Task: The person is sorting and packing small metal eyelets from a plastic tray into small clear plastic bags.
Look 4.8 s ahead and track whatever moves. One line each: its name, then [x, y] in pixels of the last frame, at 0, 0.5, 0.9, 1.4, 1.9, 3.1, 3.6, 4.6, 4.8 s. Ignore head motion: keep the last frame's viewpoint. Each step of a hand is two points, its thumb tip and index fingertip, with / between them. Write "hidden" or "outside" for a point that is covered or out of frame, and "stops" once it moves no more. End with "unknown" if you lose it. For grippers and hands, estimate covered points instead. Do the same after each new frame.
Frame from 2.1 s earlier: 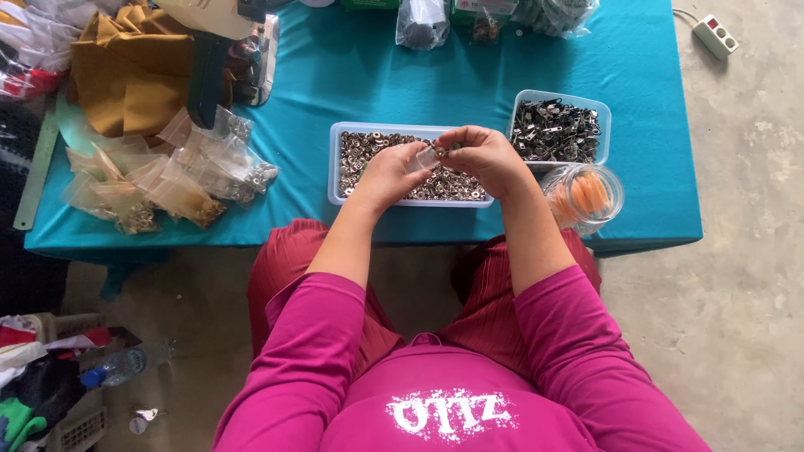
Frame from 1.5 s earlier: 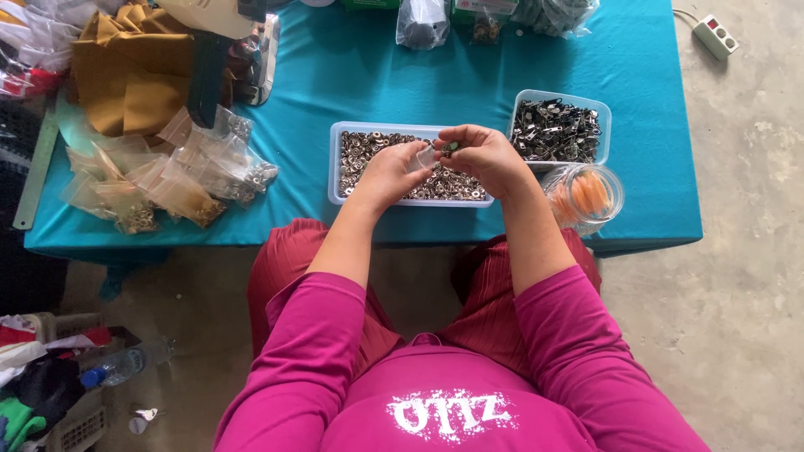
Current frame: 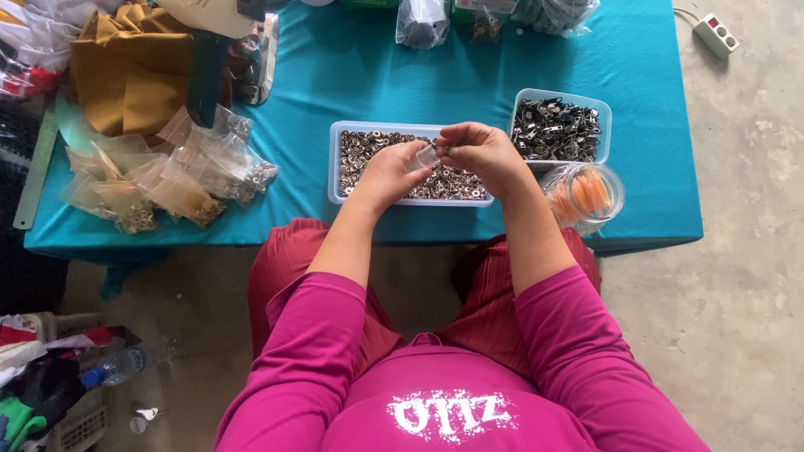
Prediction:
right hand: [450, 155]/[442, 132] [450, 155]/[441, 135] [450, 155]/[439, 135] [446, 155]/[437, 136] [441, 154]/[435, 136] [449, 158]/[437, 129] [448, 149]/[432, 125] [474, 143]/[426, 110] [457, 123]/[445, 107]

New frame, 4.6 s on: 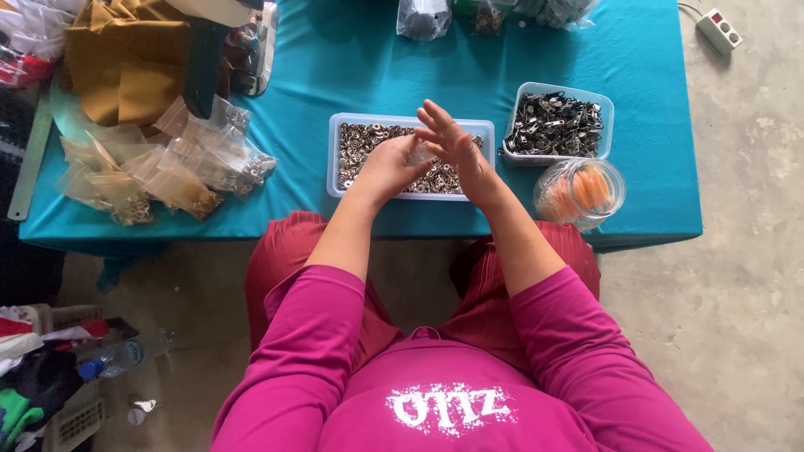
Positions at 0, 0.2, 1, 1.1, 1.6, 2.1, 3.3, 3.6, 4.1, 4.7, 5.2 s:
small clear plastic bag: [421, 152] [424, 148] [411, 137] [410, 138] [420, 142] [426, 150] [428, 152] [428, 153] [428, 152] [428, 153] [425, 147]
handful of metal eyelets: hidden hidden [440, 151] [447, 148] [451, 138] [450, 144] [447, 145] [445, 145] [445, 147] hidden hidden
left hand: [431, 166]/[426, 148] [426, 165]/[426, 140] [430, 148]/[419, 126] [428, 149]/[419, 126] [430, 155]/[425, 132] [429, 167]/[428, 139] [430, 169]/[431, 142] [429, 170]/[431, 143] [429, 170]/[431, 143] [432, 168]/[431, 142] [440, 161]/[442, 139]
right hand: [475, 137]/[427, 103] [458, 117]/[447, 100] [450, 160]/[439, 157] [452, 160]/[439, 151] [456, 142]/[451, 123] [455, 142]/[451, 125] [450, 149]/[443, 133] [448, 148]/[442, 134] [450, 147]/[438, 134] [448, 121]/[434, 101] [458, 153]/[430, 142]

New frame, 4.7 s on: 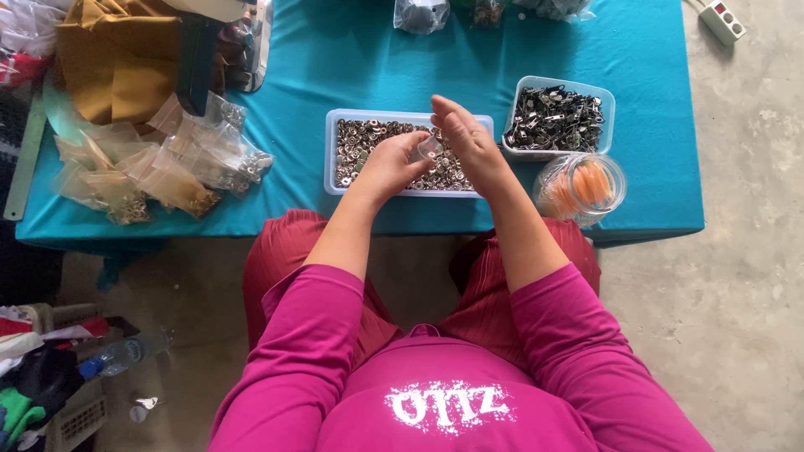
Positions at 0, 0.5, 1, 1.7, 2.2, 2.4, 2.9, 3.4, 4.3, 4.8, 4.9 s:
small clear plastic bag: [427, 149] [424, 143] [432, 153] [432, 141] [426, 145] [392, 136] [132, 192] [77, 211] [76, 202] [75, 195] [75, 195]
left hand: [431, 165]/[430, 138] [440, 158]/[441, 135] [447, 171]/[451, 145] [442, 172]/[449, 151] [435, 146]/[443, 139] [391, 136]/[397, 132] [132, 197]/[137, 185] [50, 244]/[83, 207] [70, 159]/[16, 156] [365, 130]/[319, 83] [374, 141]/[340, 96]
right hand: [447, 117]/[433, 96] [457, 149]/[429, 138] [434, 144]/[439, 139] [441, 126]/[448, 132] [438, 132]/[443, 130] [441, 133]/[445, 115] [452, 136]/[455, 122] [457, 142]/[458, 130] [620, 175]/[624, 168] [615, 180]/[618, 182] [620, 178]/[624, 181]

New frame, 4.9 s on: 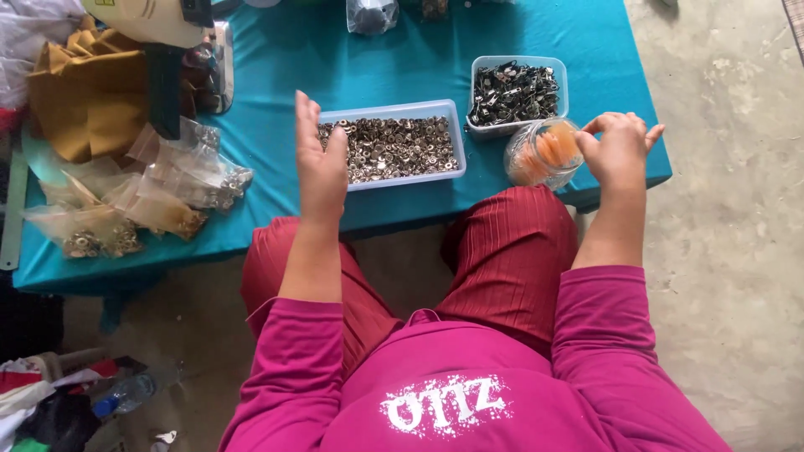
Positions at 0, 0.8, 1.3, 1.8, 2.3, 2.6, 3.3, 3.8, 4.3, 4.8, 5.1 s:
small clear plastic bag: [565, 141] [394, 128] [390, 130] [381, 128] [322, 101] [322, 101] [347, 108] [352, 112] [351, 113] [354, 115] [363, 123]
handful of metal eyelets: hidden hidden hidden hidden hidden hidden hidden [405, 143] [406, 136] [408, 131] [410, 123]
left hand: [337, 130]/[299, 93] [421, 159]/[376, 97] [408, 139]/[389, 105] [402, 132]/[389, 102] [336, 96]/[312, 74] [340, 100]/[313, 78] [366, 113]/[344, 87] [369, 121]/[350, 94] [367, 123]/[349, 94] [370, 125]/[353, 96] [376, 129]/[363, 101]
right hand: [579, 134]/[584, 137] [412, 115]/[407, 117] [405, 118]/[405, 121] [388, 138]/[386, 126] [386, 134]/[366, 126] [365, 166]/[361, 159] [403, 174]/[396, 153] [411, 145]/[405, 150] [404, 129]/[401, 118] [407, 119]/[399, 109] [406, 121]/[400, 104]

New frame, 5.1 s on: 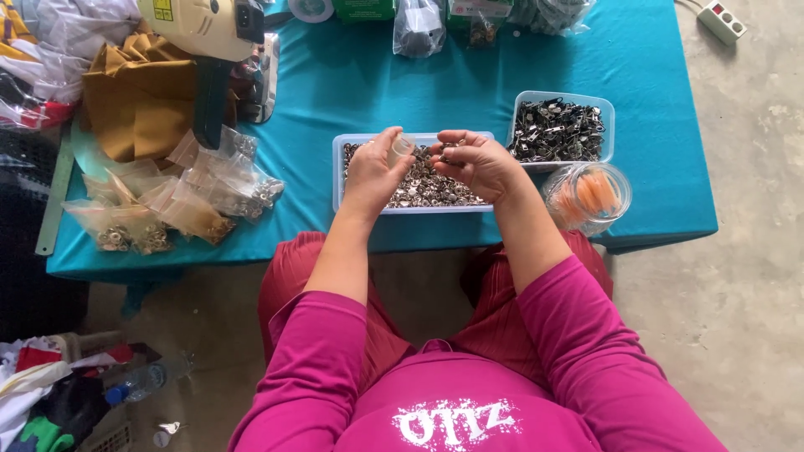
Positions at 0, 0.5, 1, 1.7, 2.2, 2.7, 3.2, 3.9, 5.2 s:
small clear plastic bag: [401, 149] [417, 159] stops
left hand: [413, 156]/[403, 127] [424, 174]/[420, 143] stops

